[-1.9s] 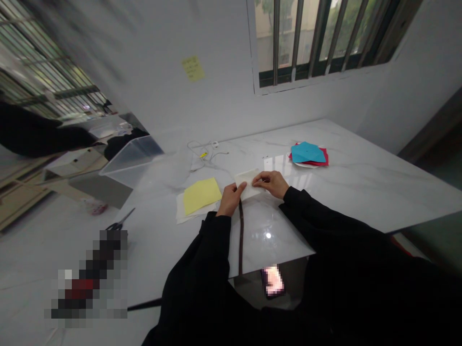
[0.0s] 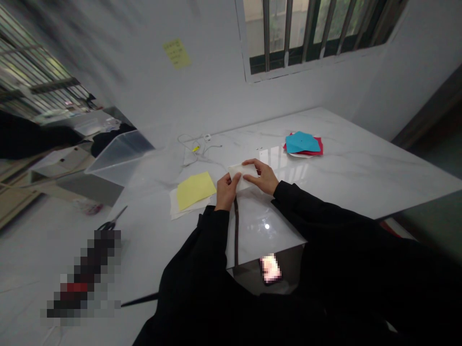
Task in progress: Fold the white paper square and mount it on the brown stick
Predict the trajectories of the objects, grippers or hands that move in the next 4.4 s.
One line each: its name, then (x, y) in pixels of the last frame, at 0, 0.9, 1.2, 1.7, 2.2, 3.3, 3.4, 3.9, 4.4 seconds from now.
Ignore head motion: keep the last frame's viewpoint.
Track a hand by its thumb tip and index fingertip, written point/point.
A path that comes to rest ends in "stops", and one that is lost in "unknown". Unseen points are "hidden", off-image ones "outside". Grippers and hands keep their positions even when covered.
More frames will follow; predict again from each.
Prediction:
folded white paper square: (243, 176) (244, 175) (244, 174) (244, 175) (244, 175) (244, 175) (244, 175) (243, 176) (257, 169)
left hand: (242, 173)/(241, 171) (243, 174)/(242, 173) (243, 174)/(242, 174) (243, 174)/(242, 173) (244, 174)/(242, 174) (245, 175)/(243, 174) (246, 176)/(243, 174) (245, 176)/(241, 172) (236, 187)/(234, 177)
right hand: (244, 177)/(242, 166) (244, 176)/(244, 165) (244, 176)/(247, 157) (244, 176)/(246, 159) (244, 177)/(246, 160) (243, 176)/(247, 173) (243, 176)/(247, 172) (243, 177)/(243, 174) (256, 171)/(256, 166)

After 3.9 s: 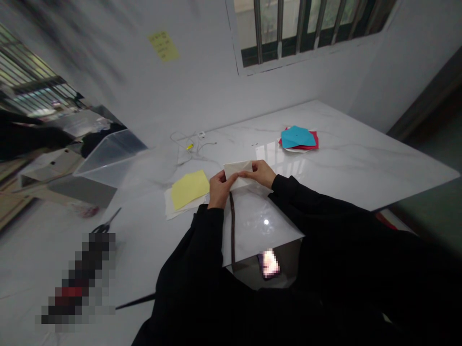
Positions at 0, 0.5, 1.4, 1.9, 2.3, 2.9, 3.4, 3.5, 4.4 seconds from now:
folded white paper square: (238, 173) (252, 165) (254, 168) (254, 168) (253, 168) (248, 169) (244, 160) (237, 156) (240, 158)
long brown stick: (233, 227) (229, 220) (226, 214) (226, 215) (226, 215) (227, 218) (226, 212) stops
left hand: (240, 173)/(236, 169) (232, 184)/(229, 175) (242, 179)/(243, 174) (242, 179)/(243, 174) (242, 180)/(243, 175) (243, 182)/(244, 178) (239, 178)/(237, 174) (234, 175)/(232, 171) (235, 175)/(233, 171)
right hand: (238, 175)/(238, 171) (251, 167)/(251, 163) (249, 168)/(249, 167) (249, 169)/(249, 168) (249, 169)/(249, 168) (249, 172)/(246, 164) (251, 162)/(256, 147) (254, 160)/(263, 143) (255, 177)/(249, 176)

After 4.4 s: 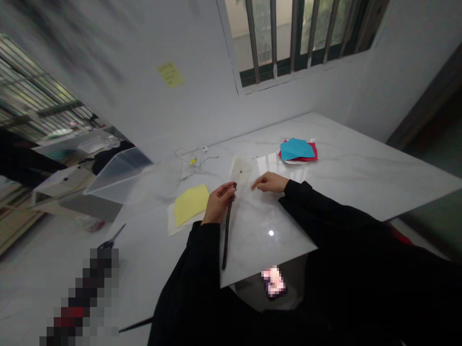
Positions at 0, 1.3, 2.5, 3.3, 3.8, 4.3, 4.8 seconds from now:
right hand: (257, 190)/(252, 188) (260, 196)/(257, 201) unknown

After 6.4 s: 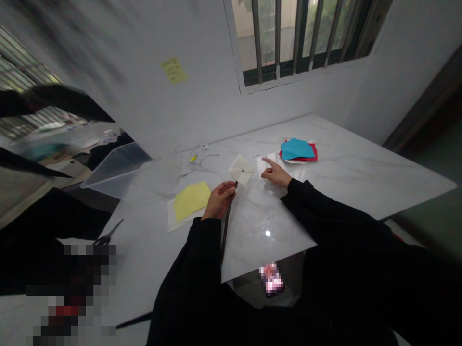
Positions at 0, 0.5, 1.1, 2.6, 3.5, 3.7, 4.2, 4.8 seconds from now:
folded white paper square: (242, 170) (241, 170) (241, 170) (227, 181) (231, 183) (231, 185) (231, 185) (235, 176)
long brown stick: (226, 221) (226, 221) (226, 222) (250, 230) (243, 240) (247, 230) (225, 244) (234, 239)
small dark pin: (243, 170) (241, 170) (241, 170) (228, 181) (232, 184) (231, 185) (232, 185) (235, 177)
left hand: (237, 188)/(233, 185) (236, 188)/(232, 185) (236, 188)/(232, 185) (226, 180)/(225, 175) (231, 182)/(231, 178) (231, 181)/(232, 176) (231, 182)/(232, 177) (225, 177)/(227, 183)
right hand: (261, 181)/(257, 172) (262, 178)/(256, 173) (255, 197)/(253, 200) (241, 216)/(239, 219) (236, 186)/(233, 186) (236, 187)/(233, 186) (236, 186)/(234, 185) (241, 177)/(242, 177)

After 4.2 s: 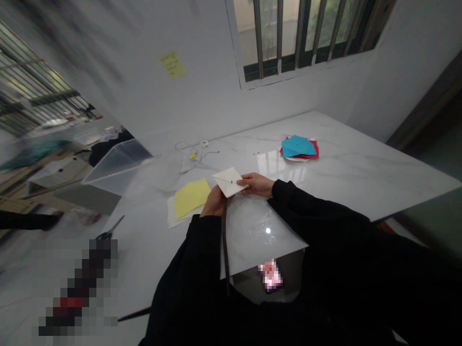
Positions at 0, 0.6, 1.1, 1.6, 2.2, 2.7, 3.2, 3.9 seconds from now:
folded white paper square: (231, 182) (235, 173) (233, 176) (232, 176) (233, 177) (234, 177) (230, 176) (228, 177)
long brown stick: (224, 240) (233, 236) (225, 243) (223, 244) (223, 245) (223, 245) (229, 241) (229, 241)
small dark pin: (232, 182) (235, 174) (234, 177) (233, 176) (234, 178) (235, 179) (252, 163) (263, 163)
left hand: (231, 179)/(232, 174) (224, 174)/(227, 180) (235, 180)/(233, 183) (236, 181)/(232, 184) (237, 183)/(232, 184) (239, 181)/(235, 184) (233, 179)/(228, 184) (231, 179)/(225, 183)
right hand: (236, 183)/(234, 182) (240, 174)/(242, 174) (239, 177)/(241, 177) (238, 177)/(240, 177) (236, 178)/(235, 171) (235, 181)/(236, 178) (252, 165)/(252, 164) (264, 163)/(263, 162)

